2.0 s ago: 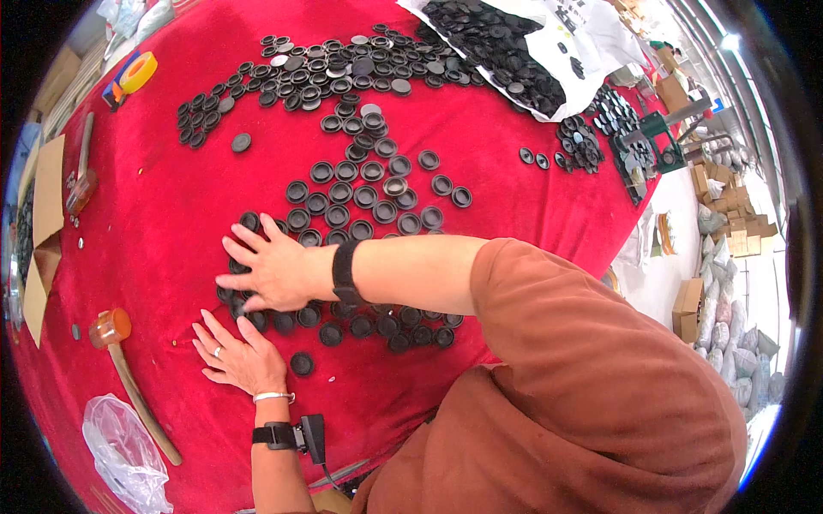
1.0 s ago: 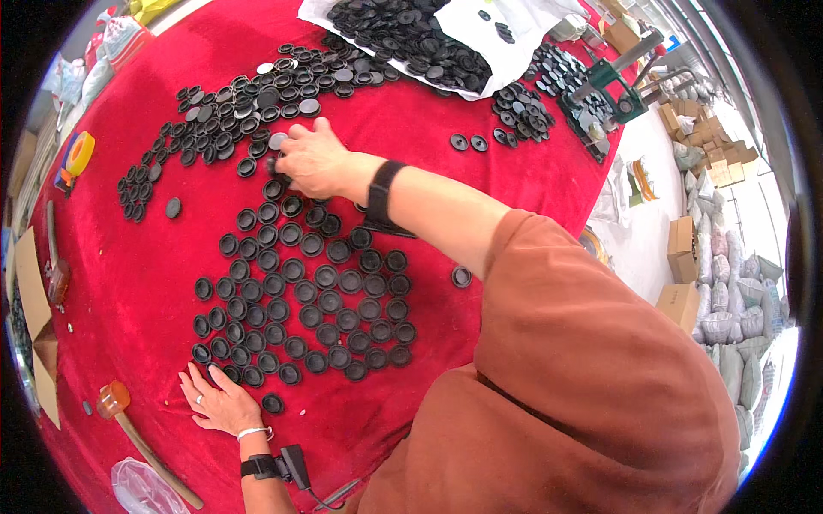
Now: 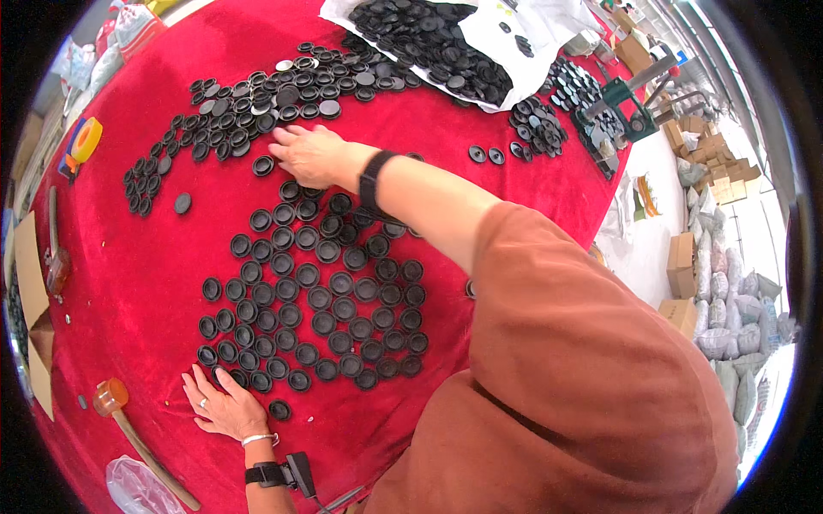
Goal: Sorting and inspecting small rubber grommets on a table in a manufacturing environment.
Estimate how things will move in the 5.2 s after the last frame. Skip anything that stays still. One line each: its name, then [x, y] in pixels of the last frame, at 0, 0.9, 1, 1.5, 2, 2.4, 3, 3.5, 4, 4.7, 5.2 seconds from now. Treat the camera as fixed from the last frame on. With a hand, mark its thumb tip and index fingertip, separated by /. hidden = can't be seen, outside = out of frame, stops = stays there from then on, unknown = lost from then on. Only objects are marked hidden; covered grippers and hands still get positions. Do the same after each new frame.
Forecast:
dark round rubber grommet: [183, 203] [183, 203] [183, 203] [183, 203] [183, 203] [183, 203] [199, 250] [208, 246] stops
gray-backed rubber grommet: hidden hidden hidden [222, 167] [215, 185] [233, 181] [261, 174] stops
black rubber grommet: [262, 166] [262, 166] [253, 171] [210, 199] hidden hidden hidden hidden hidden hidden hidden
gray-backed rubber grommet: [329, 108] [329, 108] [329, 108] [329, 108] [329, 108] [329, 108] [329, 108] [329, 108] [329, 108] [292, 159] hidden
right hand: [285, 173]/[281, 156] [303, 187]/[300, 171] [256, 193]/[259, 174] [227, 218]/[224, 197] [219, 200]/[224, 185] [225, 184]/[234, 171] [212, 251]/[212, 239] [201, 233]/[209, 213] [349, 189]/[341, 141] [293, 153]/[287, 146] [327, 206]/[313, 175]

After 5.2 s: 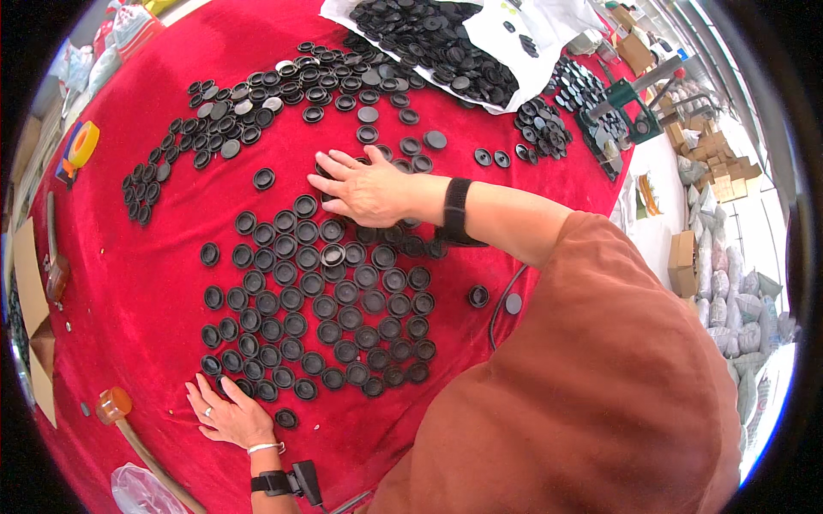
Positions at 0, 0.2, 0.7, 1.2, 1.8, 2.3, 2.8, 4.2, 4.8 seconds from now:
dark round rubber grommet: [210, 254] [210, 254] [211, 256] [228, 272] stops
gray-backed rubber grommet: [264, 179] [264, 179] [248, 206] hidden hidden hidden hidden hidden hidden
black rubber grommet: hidden hidden hidden hidden hidden [473, 195] [388, 366] hidden hidden
right hand: [332, 210]/[316, 178] [275, 202]/[261, 161] [222, 305]/[203, 262] [343, 200]/[347, 185] [371, 221]/[378, 201] [461, 200]/[473, 185] [407, 385]/[404, 361] [351, 146]/[352, 123] [395, 123]/[395, 113]

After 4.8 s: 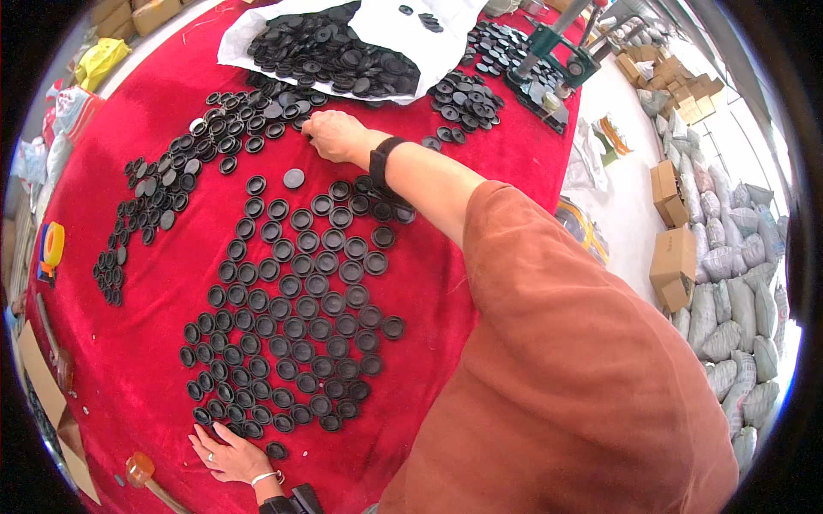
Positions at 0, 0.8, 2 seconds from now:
right hand: [312, 146]/[310, 136] [288, 170]/[295, 160] [233, 135]/[237, 99]

